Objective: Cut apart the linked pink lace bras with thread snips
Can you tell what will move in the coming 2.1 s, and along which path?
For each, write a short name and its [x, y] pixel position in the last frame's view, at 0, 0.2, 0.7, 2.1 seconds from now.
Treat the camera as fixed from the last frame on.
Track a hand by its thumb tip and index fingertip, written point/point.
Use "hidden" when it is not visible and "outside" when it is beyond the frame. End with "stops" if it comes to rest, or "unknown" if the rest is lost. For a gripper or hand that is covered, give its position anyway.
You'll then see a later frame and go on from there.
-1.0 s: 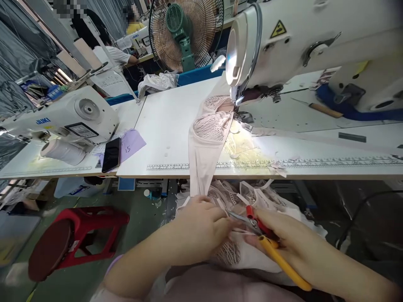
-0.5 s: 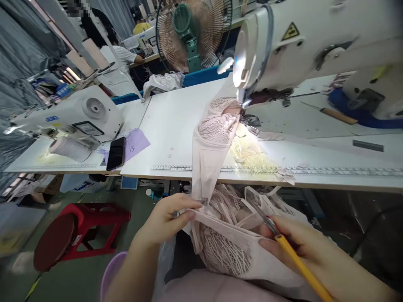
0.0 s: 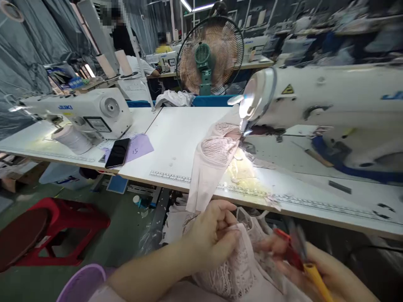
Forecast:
thread snips with red and yellow handles: [295, 246] [312, 241] [282, 224] [282, 235]
pink lace bra: [236, 268] [248, 273] [245, 274] [232, 271]
left hand: [242, 239]/[234, 210] [256, 247]/[252, 215] [249, 247]/[246, 223] [248, 235]/[237, 236]

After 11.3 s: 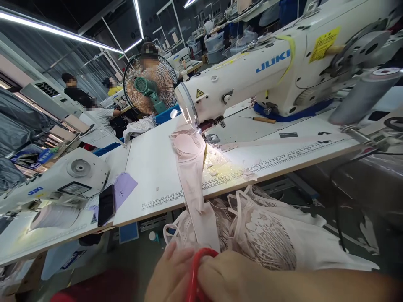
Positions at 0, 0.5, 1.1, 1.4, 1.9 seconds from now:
thread snips with red and yellow handles: hidden [230, 250] [199, 228] [197, 215] [195, 207]
pink lace bra: [268, 239] [275, 276] [265, 253] [262, 247] [259, 245]
left hand: [189, 292]/[196, 271] [179, 271]/[179, 280] [201, 245]/[206, 230] [204, 230]/[202, 238] [200, 227]/[194, 236]

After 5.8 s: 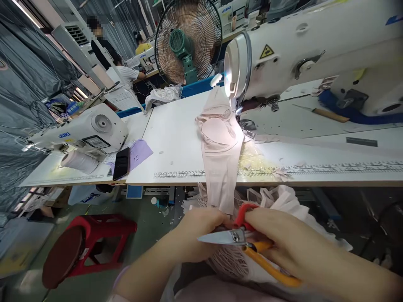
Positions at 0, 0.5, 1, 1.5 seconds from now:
pink lace bra: [236, 262] [235, 254] [250, 258] [272, 262]
left hand: [225, 233]/[233, 239] [198, 219]/[210, 217] [245, 226]/[244, 192] [267, 228]/[271, 188]

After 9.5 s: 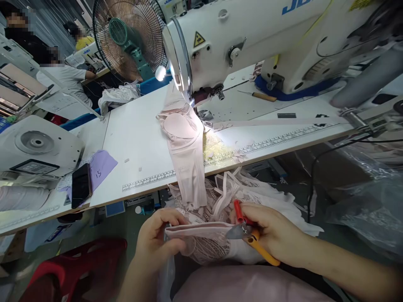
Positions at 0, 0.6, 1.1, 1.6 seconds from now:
thread snips with red and yellow handles: [249, 233] [255, 235] [269, 225] [285, 212]
pink lace bra: [211, 243] [215, 245] [214, 245] [229, 244]
left hand: [184, 238]/[178, 231] [187, 227]/[186, 228] [210, 223]/[201, 219] [228, 213]/[219, 214]
right hand: [251, 234]/[248, 234] [244, 237]/[258, 237] unknown

